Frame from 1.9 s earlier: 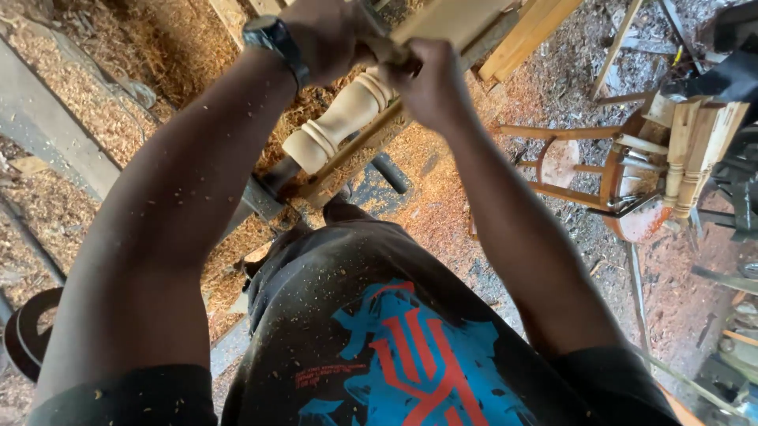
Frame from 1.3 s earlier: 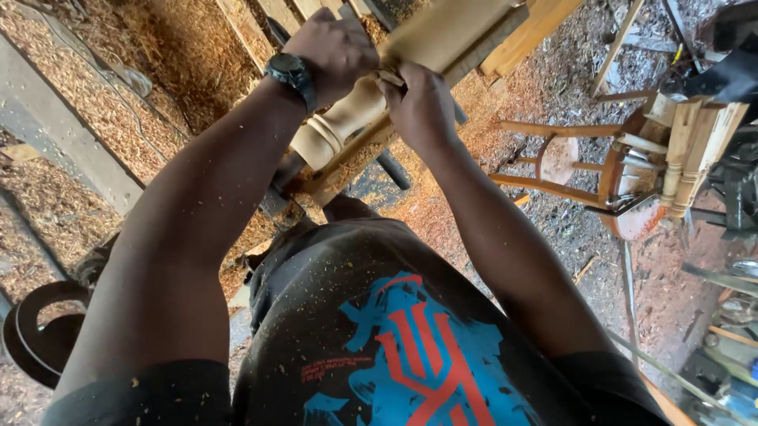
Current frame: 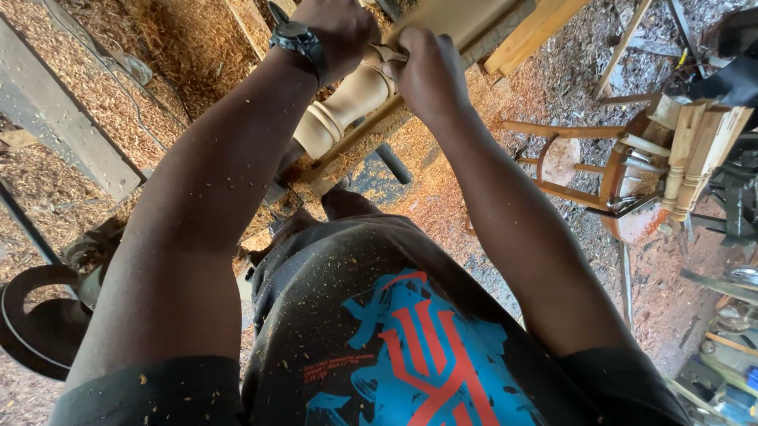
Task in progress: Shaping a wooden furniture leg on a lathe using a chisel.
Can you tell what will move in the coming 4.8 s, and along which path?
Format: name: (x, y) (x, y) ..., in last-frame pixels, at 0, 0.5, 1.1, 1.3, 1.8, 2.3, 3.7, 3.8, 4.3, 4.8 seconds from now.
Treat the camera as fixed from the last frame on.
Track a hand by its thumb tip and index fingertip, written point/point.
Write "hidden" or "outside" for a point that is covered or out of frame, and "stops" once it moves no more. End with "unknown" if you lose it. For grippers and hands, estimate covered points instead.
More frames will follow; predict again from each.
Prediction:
folded piece of sandpaper: (390, 53) (389, 58) (405, 75) (394, 71) (384, 66) (383, 62) (392, 61) (393, 66) (369, 68) (362, 68)
left hand: (370, 47)/(361, 50) (379, 50)/(379, 55) (381, 68)/(376, 70) (365, 62)/(376, 65) (367, 54)/(368, 64) (360, 53)/(362, 56) (365, 50)/(383, 54) (358, 40)/(379, 50) (333, 59)/(356, 63) (324, 74)/(357, 70)
right hand: (390, 64)/(396, 49) (379, 60)/(394, 67) (393, 80)/(401, 78) (388, 80)/(399, 83) (384, 74)/(390, 68) (384, 72)/(387, 65) (385, 68)/(397, 59) (389, 76)/(398, 74) (376, 78)/(376, 77) (385, 75)/(385, 88)

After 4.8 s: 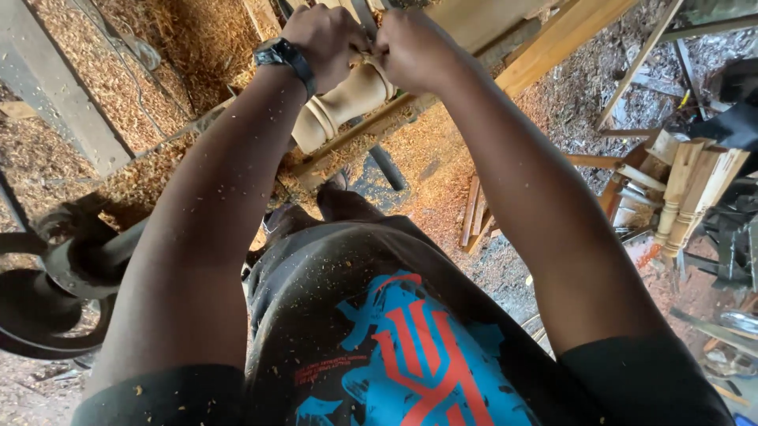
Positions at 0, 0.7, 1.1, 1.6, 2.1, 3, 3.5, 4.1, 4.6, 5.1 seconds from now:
folded piece of sandpaper: (368, 51) (359, 53) (346, 57) (363, 75) (356, 75) (374, 88) (382, 80) (375, 85) (392, 82) (381, 82)
left hand: (330, 53)/(363, 54) (319, 64)/(347, 56) (316, 66)/(341, 57) (348, 64)/(364, 70) (329, 54)/(357, 69) (357, 71)/(364, 71) (372, 64)/(364, 62) (368, 69)/(364, 60) (380, 55)/(373, 58) (375, 60)/(372, 60)
right hand: (392, 60)/(390, 73) (391, 53)/(391, 63) (371, 59)/(371, 58) (374, 88)/(371, 90) (366, 87)/(363, 86) (367, 99)/(379, 76) (384, 98)/(391, 99) (376, 98)/(385, 96) (384, 86)/(399, 98) (379, 99)/(391, 103)

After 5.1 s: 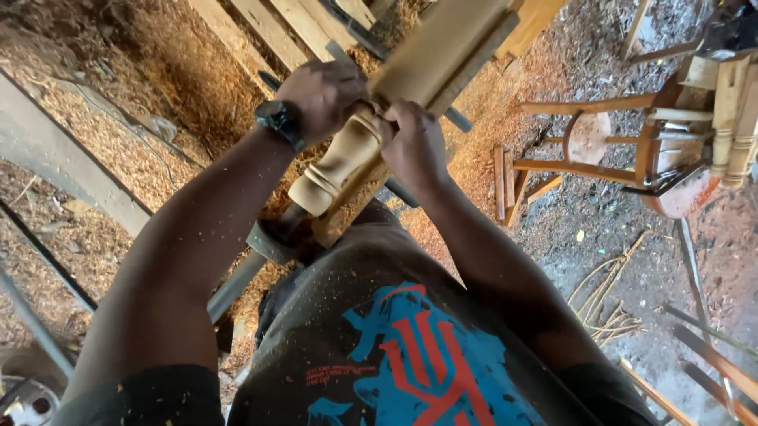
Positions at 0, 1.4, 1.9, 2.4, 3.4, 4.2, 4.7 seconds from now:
folded piece of sandpaper: (377, 108) (380, 123) (379, 132) (386, 120) (382, 111) stops
left hand: (365, 90)/(362, 92) (349, 118)/(364, 115) (353, 131)/(369, 124) (358, 123)/(379, 108) (353, 109)/(369, 104) (356, 115)/(373, 108) (353, 112)/(370, 110)
right hand: (379, 122)/(390, 123) (393, 143)/(381, 132) (391, 151)/(382, 136) (400, 140)/(386, 121) (395, 134)/(385, 117) (397, 138)/(387, 121) (398, 140)/(386, 118)

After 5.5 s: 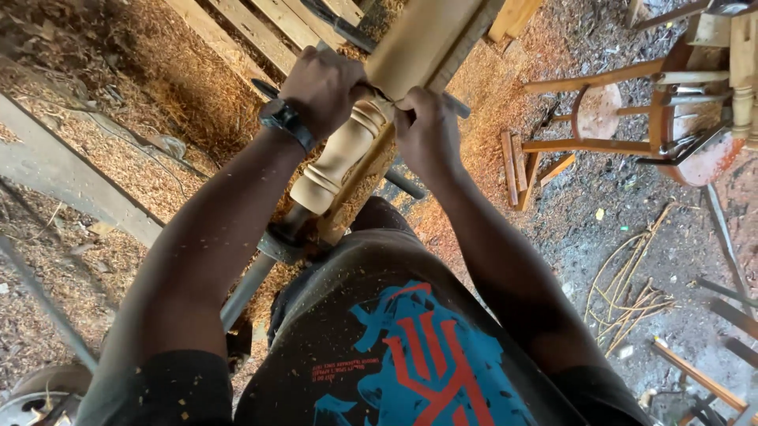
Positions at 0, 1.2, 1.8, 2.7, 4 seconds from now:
folded piece of sandpaper: (380, 95) (379, 94) (379, 97) (377, 94) (401, 89)
left hand: (371, 84)/(356, 86) (371, 85)/(361, 85) (362, 82)/(359, 86) (368, 86)/(361, 84) (382, 100)/(399, 97)

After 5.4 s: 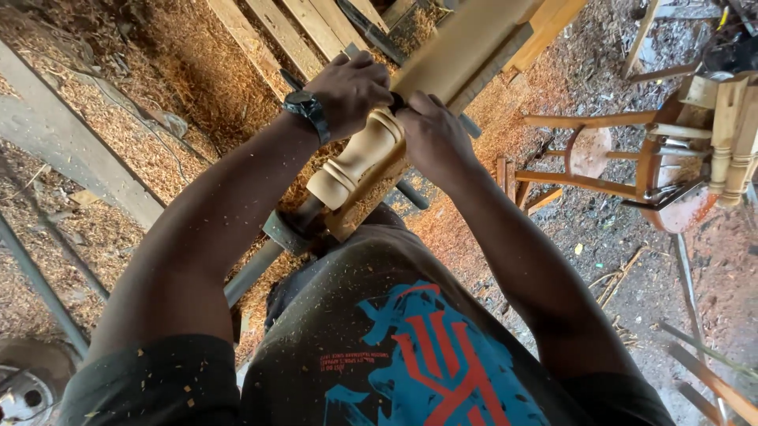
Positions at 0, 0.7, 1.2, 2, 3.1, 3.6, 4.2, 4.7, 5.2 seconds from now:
folded piece of sandpaper: (397, 102) (395, 95) (396, 98) (405, 103) (411, 95) (402, 102) (404, 107) (415, 99) (409, 102)
left hand: (378, 101)/(392, 103) (373, 95)/(388, 93) (374, 95)/(393, 98) (394, 101)/(401, 102) (403, 85)/(401, 85) (395, 109)/(392, 100) (391, 109)/(385, 107) (406, 90)/(400, 82) (389, 102)/(391, 102)
right hand: (414, 124)/(400, 113) (406, 113)/(397, 100) (415, 114)/(393, 100) (416, 122)/(409, 122) (410, 102)/(407, 95) (408, 114)/(403, 107) (412, 128)/(407, 122) (418, 103)/(415, 103) (413, 118)/(404, 107)

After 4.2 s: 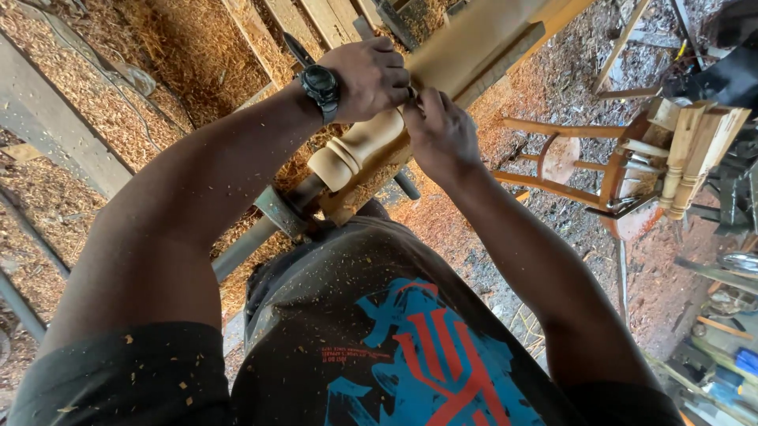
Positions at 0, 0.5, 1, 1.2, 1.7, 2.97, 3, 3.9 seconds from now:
folded piece of sandpaper: (413, 93) (430, 87) (419, 89) (418, 90) (415, 85) (406, 81) (407, 82) (430, 75)
left hand: (400, 93)/(393, 90) (422, 75)/(417, 66) (399, 86)/(400, 86) (400, 87)/(401, 89) (400, 80)/(413, 79) (390, 72)/(413, 82) (389, 73)/(412, 83) (407, 57)/(424, 66)
right hand: (418, 117)/(415, 109) (433, 92)/(430, 91) (421, 107)/(414, 93) (417, 106)/(420, 108) (414, 101)/(415, 100) (415, 102)/(416, 105) (414, 101)/(416, 105) (437, 84)/(436, 75)

